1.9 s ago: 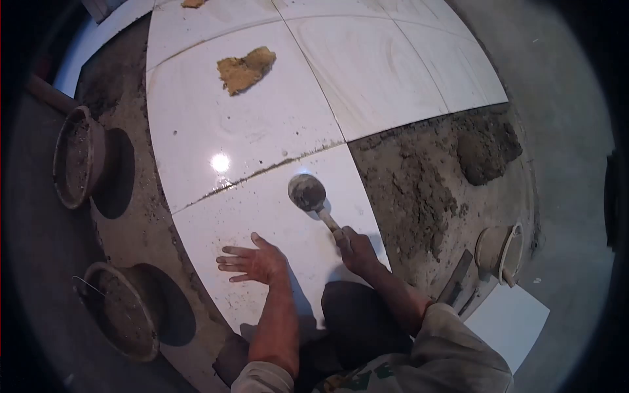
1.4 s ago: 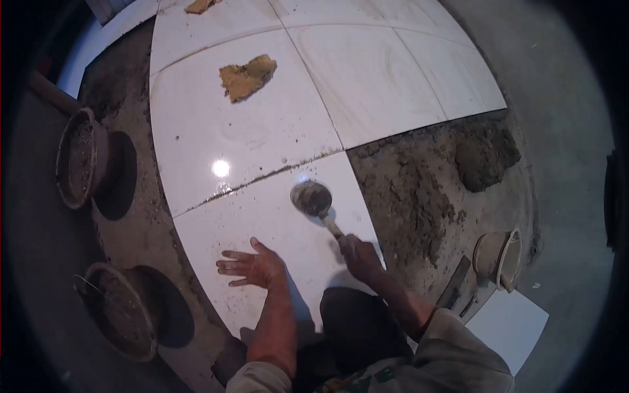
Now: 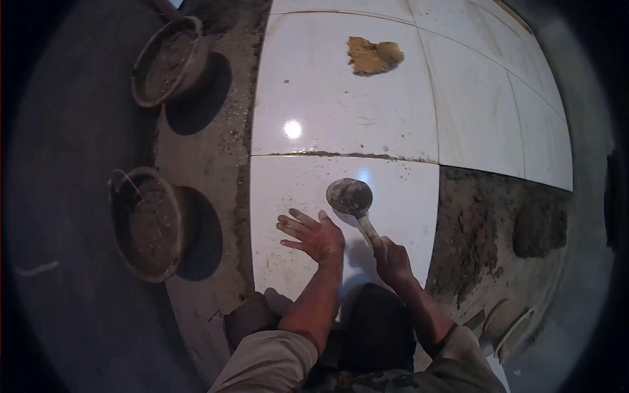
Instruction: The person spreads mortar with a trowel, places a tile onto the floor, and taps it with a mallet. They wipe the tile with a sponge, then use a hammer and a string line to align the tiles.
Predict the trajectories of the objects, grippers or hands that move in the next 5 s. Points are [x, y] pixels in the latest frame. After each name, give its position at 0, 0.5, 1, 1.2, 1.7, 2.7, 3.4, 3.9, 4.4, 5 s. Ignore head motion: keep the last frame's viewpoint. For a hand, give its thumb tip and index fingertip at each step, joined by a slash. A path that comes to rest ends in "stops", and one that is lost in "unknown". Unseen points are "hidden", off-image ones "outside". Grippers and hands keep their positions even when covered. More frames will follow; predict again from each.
rubber mallet with wooden handle: [358, 210] [368, 219] [352, 221] [400, 215] [391, 222] [367, 220] [347, 209] [438, 218] [369, 248] [352, 264]
right hand: [370, 240]/[373, 248] [392, 254]/[389, 256] [377, 252]/[379, 251] [405, 247]/[397, 253] [408, 254]/[403, 264] [393, 257]/[398, 258] [363, 254]/[370, 256] [386, 259]/[381, 258] [389, 278]/[397, 277] [411, 190]/[426, 172]

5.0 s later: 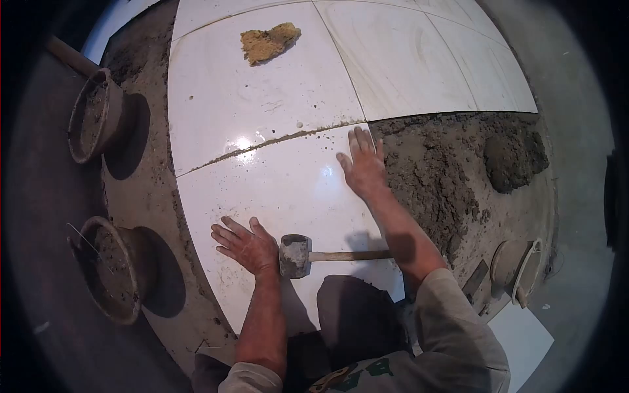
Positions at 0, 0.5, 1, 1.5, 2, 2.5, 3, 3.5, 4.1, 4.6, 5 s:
rubber mallet with wooden handle: [316, 256] [316, 256] [316, 256] [316, 256] [317, 253] [351, 169] [351, 162] [394, 159] [352, 176] [317, 200] [354, 185]
left hand: [252, 221]/[223, 219] [254, 221]/[223, 219] [256, 223]/[223, 220] [263, 224]/[227, 219] [259, 210]/[234, 204] [268, 190]/[227, 197] [268, 191]/[227, 197] unknown
right hand: [341, 158]/[353, 134] [342, 167]/[349, 144] [231, 217]/[221, 191] [196, 217]/[191, 193] [341, 264]/[346, 251] [357, 190]/[363, 193] [352, 183]/[360, 187] [393, 183]/[383, 199] [362, 200]/[358, 215] [328, 215]/[333, 220] [351, 212]/[352, 212]

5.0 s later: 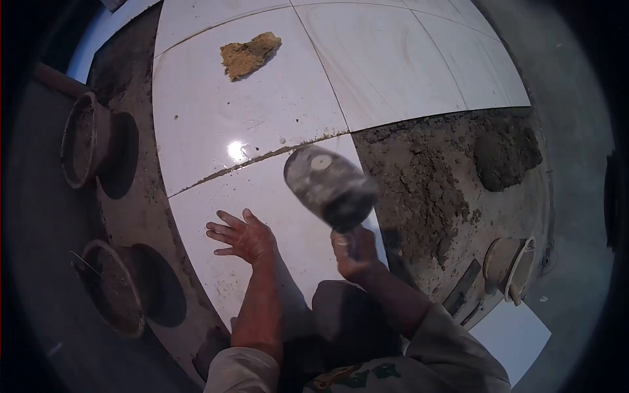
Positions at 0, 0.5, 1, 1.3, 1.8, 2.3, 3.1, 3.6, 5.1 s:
rubber mallet with wooden handle: [336, 201] [315, 233] [313, 260] [317, 257] stops
flat rectangular mortar trowel: [464, 287] [464, 287] [464, 287] [460, 292] [472, 273] [389, 192] [423, 283] [324, 280] [450, 306]
right hand: [330, 233]/[333, 231] [328, 255]/[341, 254] [358, 279]/[364, 267] [458, 301]/[469, 302] [463, 287]/[465, 284] [377, 199]/[389, 198] [420, 304]/[428, 297] [366, 270]/[368, 265] [464, 312]/[479, 297]

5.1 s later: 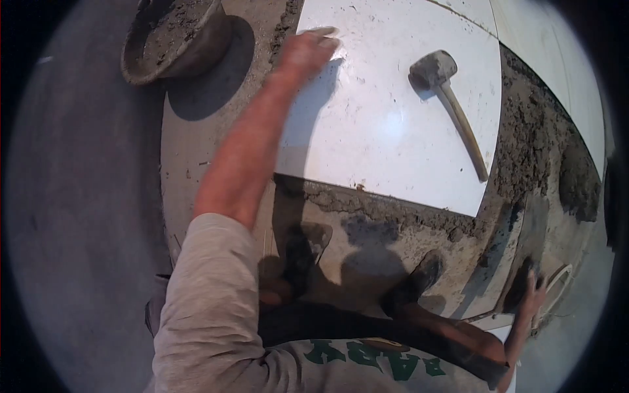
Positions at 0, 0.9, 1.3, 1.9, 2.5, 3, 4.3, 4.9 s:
flat rectangular mortar trowel: [526, 253] [466, 276] stops
left hand: [338, 46]/[330, 36] [282, 164]/[263, 159] [268, 171]/[255, 168] [274, 165]/[262, 158] [264, 179]/[257, 169] [239, 160]/[229, 146] [223, 242]/[229, 238] [224, 246]/[228, 241]
right hand: [531, 272]/[540, 270] [487, 232]/[494, 225] [482, 236]/[486, 229] [486, 228]/[493, 219] [482, 226]/[485, 217] [499, 202]/[503, 193] [284, 184]/[284, 174] [271, 178]/[266, 153]

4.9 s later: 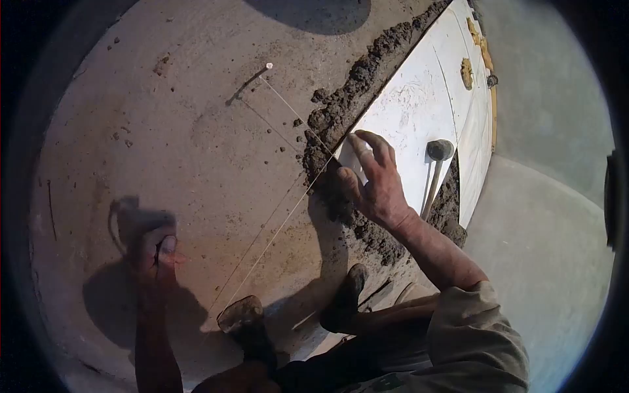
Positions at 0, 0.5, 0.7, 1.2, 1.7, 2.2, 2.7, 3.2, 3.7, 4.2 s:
left hand: [167, 244]/[170, 233] [166, 240]/[169, 231] [163, 237]/[166, 230] [164, 237]/[167, 229] [171, 231]/[169, 223] [252, 252]/[234, 237] [278, 231]/[256, 212] [270, 237]/[246, 215] [260, 241]/[235, 221] [253, 242]/[229, 222]
right hand: [345, 166]/[355, 136] [347, 161]/[342, 136] [346, 151]/[339, 140] [347, 147]/[340, 141] [419, 196]/[416, 183] [421, 250]/[426, 240] [411, 256]/[417, 248] [408, 256]/[412, 250] stops

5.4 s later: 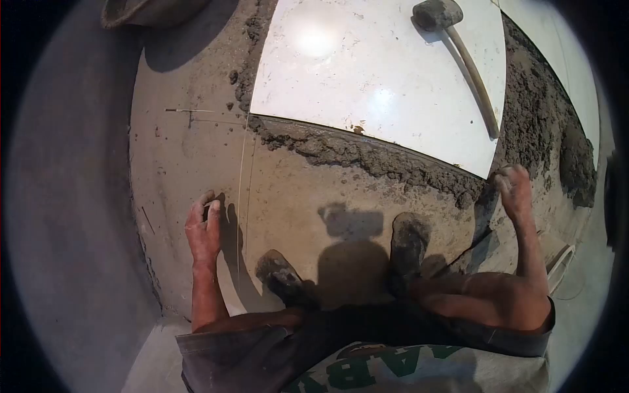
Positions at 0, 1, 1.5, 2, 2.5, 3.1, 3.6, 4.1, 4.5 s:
rubber mallet with wooden handle: [453, 37] [453, 37] [453, 37] [450, 38] [442, 38] [438, 40] [444, 41] stops
left hand: [216, 203]/[209, 193] [207, 202]/[203, 194] [206, 189]/[202, 177] [217, 184]/[211, 170] [310, 25]/outside [381, 26]/outside [388, 22]/outside [389, 17]/outside [390, 16]/outside
right hand: [499, 182]/[502, 175] [503, 174]/[513, 166] [500, 150]/[510, 134] [482, 105]/[493, 91] [470, 87]/[479, 80] [464, 74]/[472, 51] [463, 71]/[469, 48] stops

